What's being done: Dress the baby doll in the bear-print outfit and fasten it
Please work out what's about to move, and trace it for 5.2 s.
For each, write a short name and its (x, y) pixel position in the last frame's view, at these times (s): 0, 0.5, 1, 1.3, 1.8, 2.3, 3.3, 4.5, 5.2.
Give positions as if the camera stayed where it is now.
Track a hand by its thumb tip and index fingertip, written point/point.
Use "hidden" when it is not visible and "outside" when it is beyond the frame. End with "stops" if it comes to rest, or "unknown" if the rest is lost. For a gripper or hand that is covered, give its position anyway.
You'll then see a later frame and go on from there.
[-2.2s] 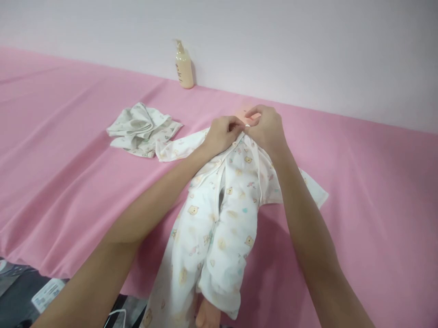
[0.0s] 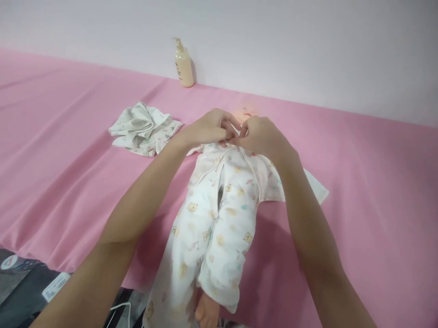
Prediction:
white bear-print baby shirt: (232, 156) (233, 157) (232, 157) (232, 158) (233, 157) (232, 158) (234, 158) (231, 161) (230, 167)
left hand: (233, 137)/(241, 133) (232, 149)/(234, 148) (236, 144)/(239, 143) (235, 144)/(239, 143) (239, 143)/(240, 135) (237, 148)/(231, 136) (232, 154)/(231, 149) (221, 162)/(222, 161) (227, 165)/(226, 167)
right hand: (232, 141)/(240, 142) (244, 140)/(248, 140) (240, 134)/(243, 137) (239, 149)/(246, 151) (239, 147)/(244, 145) (240, 154)/(242, 148) (237, 149)/(236, 149) (236, 173)/(238, 167) (238, 173)/(234, 175)

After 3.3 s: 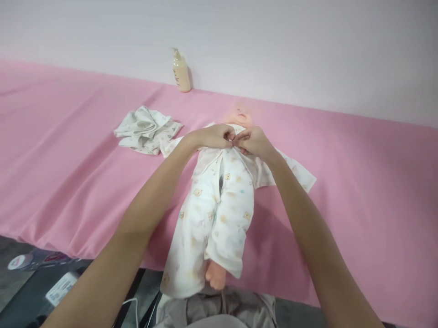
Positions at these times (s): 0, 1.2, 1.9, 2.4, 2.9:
left hand: (229, 148)/(228, 143) (220, 154)/(220, 154) (225, 155)/(225, 158) (225, 159)/(227, 162) (224, 159)/(225, 166)
right hand: (233, 143)/(232, 143) (233, 163)/(235, 158) (235, 162)/(231, 163) (230, 160)/(227, 162) (229, 162)/(227, 168)

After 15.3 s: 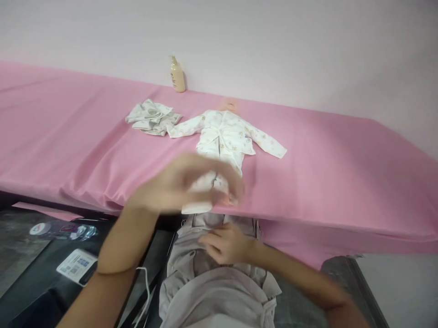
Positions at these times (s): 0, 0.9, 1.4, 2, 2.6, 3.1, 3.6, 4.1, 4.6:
left hand: (221, 207)/(232, 207) (228, 109)/(227, 111) (228, 110)/(227, 111) (225, 113)/(227, 114) (230, 107)/(231, 103) (229, 108)/(232, 103) (230, 108)/(233, 106) (229, 112)/(232, 110) (220, 117)/(225, 116)

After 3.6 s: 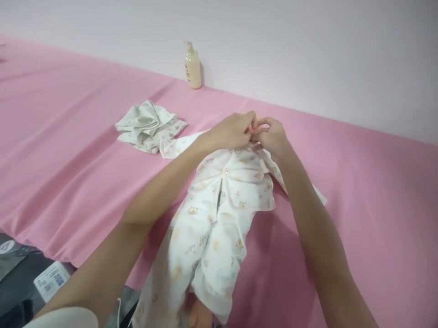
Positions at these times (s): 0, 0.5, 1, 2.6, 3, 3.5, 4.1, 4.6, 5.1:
left hand: (250, 134)/(255, 130) (247, 142)/(253, 137) (231, 150)/(240, 146) (233, 147)/(243, 144) (229, 146)/(243, 142) (237, 152)/(248, 146) (227, 166)/(233, 159) (216, 178)/(220, 165) (219, 177)/(218, 167)
right hand: (251, 136)/(254, 127) (255, 133)/(256, 135) (242, 151)/(241, 155) unknown

